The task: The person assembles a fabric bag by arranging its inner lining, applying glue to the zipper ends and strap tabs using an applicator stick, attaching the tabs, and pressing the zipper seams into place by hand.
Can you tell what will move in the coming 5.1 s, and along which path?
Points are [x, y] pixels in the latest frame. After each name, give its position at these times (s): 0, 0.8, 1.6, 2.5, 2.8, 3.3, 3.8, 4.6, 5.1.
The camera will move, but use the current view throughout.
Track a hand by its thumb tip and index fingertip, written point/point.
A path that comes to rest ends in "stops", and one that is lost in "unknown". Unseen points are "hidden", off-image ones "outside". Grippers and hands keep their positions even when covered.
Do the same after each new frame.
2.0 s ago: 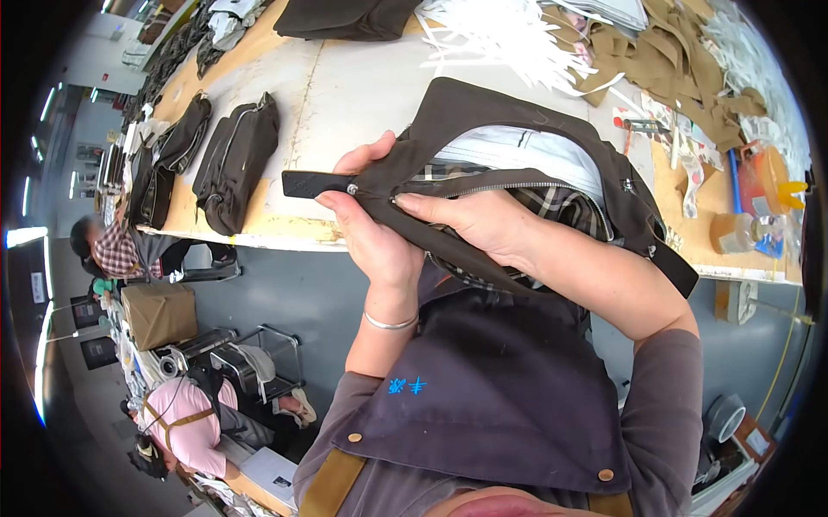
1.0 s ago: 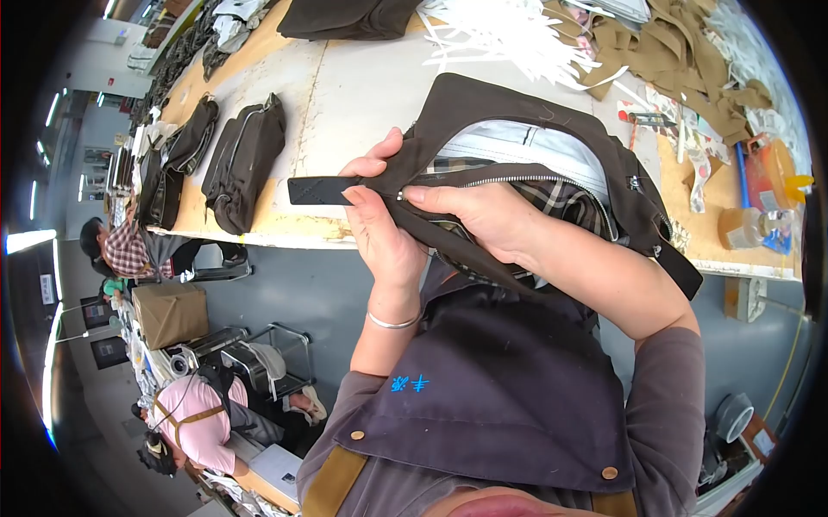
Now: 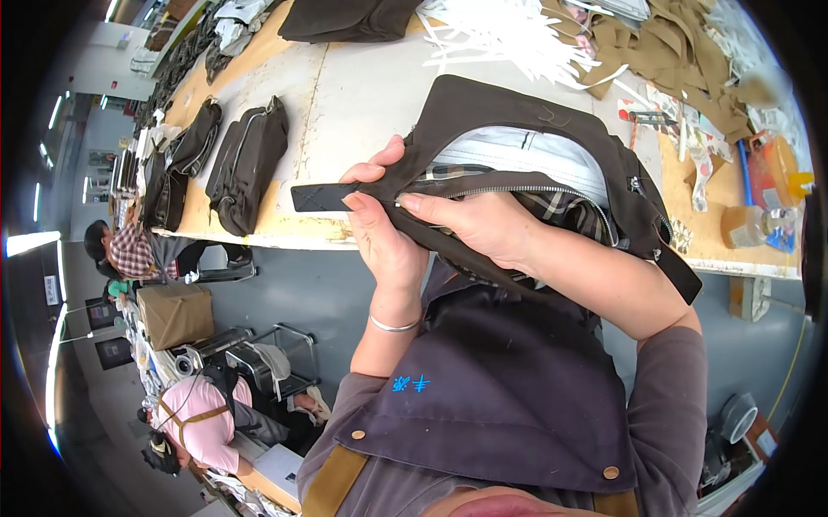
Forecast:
dark fabric waist bag with plaid lining: [505, 180] [457, 191] [477, 194] [477, 196] [460, 203] [460, 203] [449, 205] [428, 219] [426, 219]
thin white-handled applicator stick: [634, 94] hidden hidden [687, 132] [689, 104] [495, 134] [485, 139] [477, 143] [490, 154]
left hand: [346, 203]/[378, 167] [382, 265]/[385, 157] [365, 229]/[388, 192] [430, 194]/[407, 154] [425, 197]/[400, 157] [426, 195]/[402, 154] [422, 196]/[397, 153] [359, 193]/[402, 162] [362, 201]/[405, 163]
right hand: [407, 200]/[396, 189] [403, 219]/[398, 198] [415, 233]/[399, 187] [681, 120]/[694, 119] [682, 113]/[693, 99] [478, 161]/[422, 161] [466, 173]/[410, 176] [455, 169]/[403, 177] [459, 178]/[417, 181]

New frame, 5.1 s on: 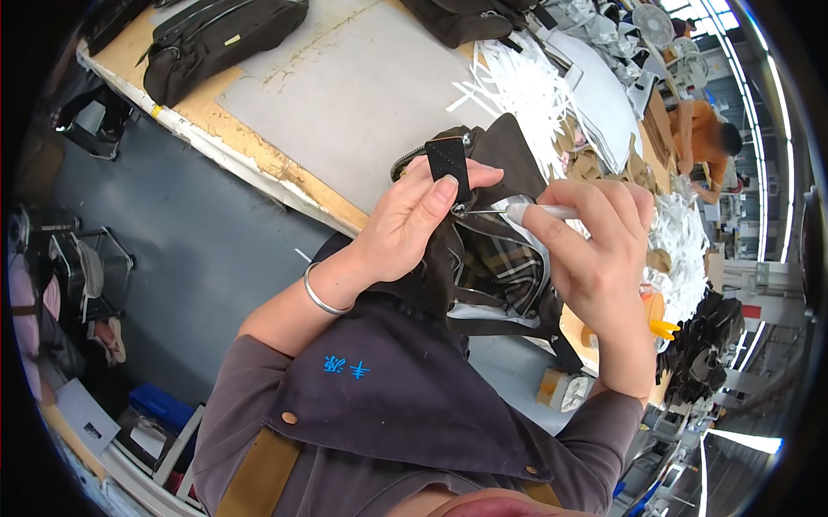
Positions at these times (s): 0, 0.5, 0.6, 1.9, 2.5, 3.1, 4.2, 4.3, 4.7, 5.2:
dark fabric waist bag with plaid lining: [494, 235] [498, 235] [496, 235] [509, 228] [507, 231] [502, 231] stops
thin white-handled applicator stick: [528, 211] [526, 211] [527, 213] [471, 239] [501, 236] [497, 228] [507, 237] stops
left hand: [452, 181]/[489, 177] [462, 189]/[491, 181] [463, 192]/[492, 182] [437, 172]/[468, 159] [442, 185]/[474, 172] [446, 192]/[473, 171] [457, 219]/[477, 181] stops
right hand: [552, 228]/[535, 212] [547, 233]/[531, 213] [544, 232]/[530, 212] [493, 242]/[469, 251] [537, 271]/[524, 243] [525, 253]/[510, 232] [542, 263]/[531, 244] stops

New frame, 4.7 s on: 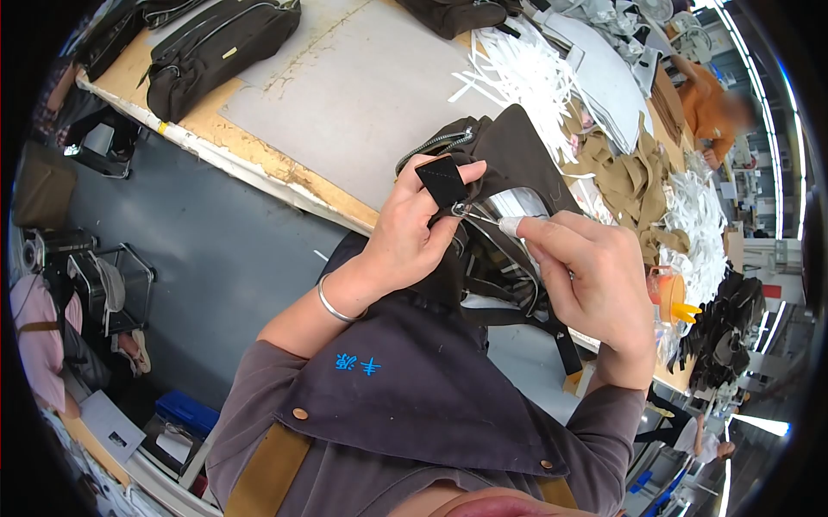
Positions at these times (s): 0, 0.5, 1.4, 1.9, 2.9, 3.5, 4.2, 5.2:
dark fabric waist bag with plaid lining: [502, 216] [502, 215] [501, 213] [508, 212] [504, 218] [556, 156] [504, 137] [575, 222]
thin white-handled applicator stick: [503, 224] [504, 218] [502, 227] [496, 233] [639, 189] hidden hidden [643, 253]
left hand: [455, 210]/[479, 168] [454, 206]/[479, 165] [442, 212]/[478, 164] [463, 204]/[484, 179] [452, 197]/[461, 169] [648, 175]/[694, 116] [535, 187]/[549, 148] [587, 280]/[594, 260]
right hand: [546, 248]/[530, 230] [549, 249]/[531, 229] [531, 262]/[514, 228] [517, 248]/[485, 247] [638, 206]/[633, 191] [687, 216]/[705, 178] [654, 202]/[637, 184] [649, 282]/[601, 250]

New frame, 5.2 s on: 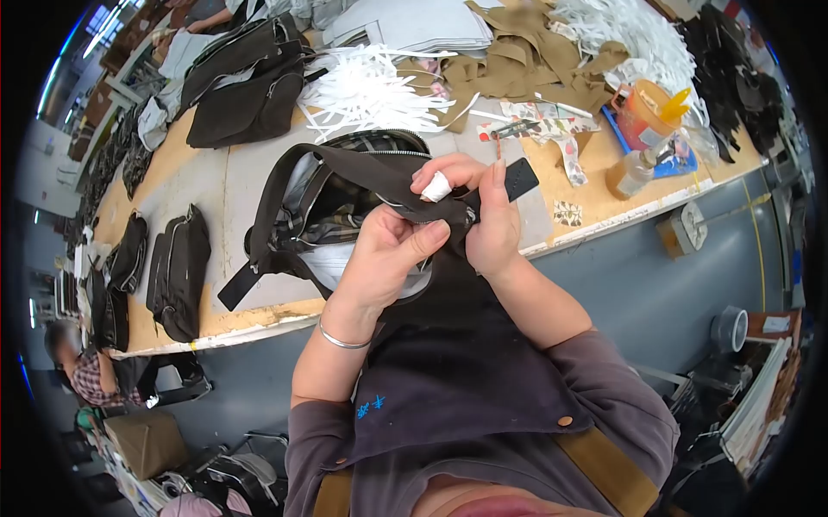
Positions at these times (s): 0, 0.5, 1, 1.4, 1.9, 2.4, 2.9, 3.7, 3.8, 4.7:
dark fabric waist bag with plaid lining: [369, 213] [397, 206] [400, 210] [363, 216] [327, 229] [317, 235] [324, 230] [313, 242] stops
left hand: [444, 232]/[444, 204] [455, 231]/[463, 202] [456, 224]/[460, 192] [314, 259]/[308, 219] [306, 263]/[292, 234] [385, 207]/[369, 196] [358, 245]/[342, 233] [391, 246]/[379, 243] [391, 251]/[379, 248] [388, 256]/[375, 251]
right hand: [510, 165]/[432, 195] [535, 171]/[441, 188] [521, 156]/[446, 166] [549, 132]/[478, 137] [470, 149]/[469, 105] [428, 214]/[416, 197] [443, 201]/[422, 156] [435, 234]/[404, 202] [434, 230]/[403, 202] [423, 217]/[420, 215]

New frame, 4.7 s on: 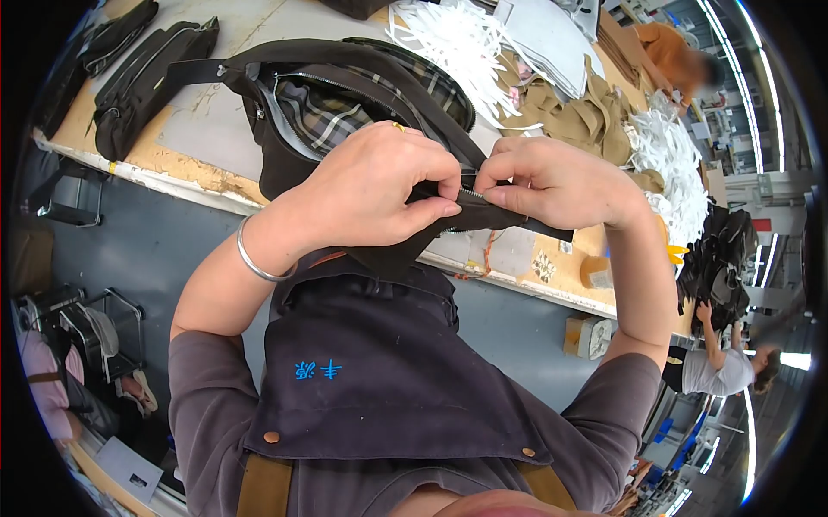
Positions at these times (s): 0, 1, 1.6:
left hand: [442, 210]/[436, 196] [434, 212]/[426, 202] [424, 210]/[415, 202]
right hand: [497, 199]/[491, 193] [480, 226]/[485, 206] [471, 232]/[478, 204]

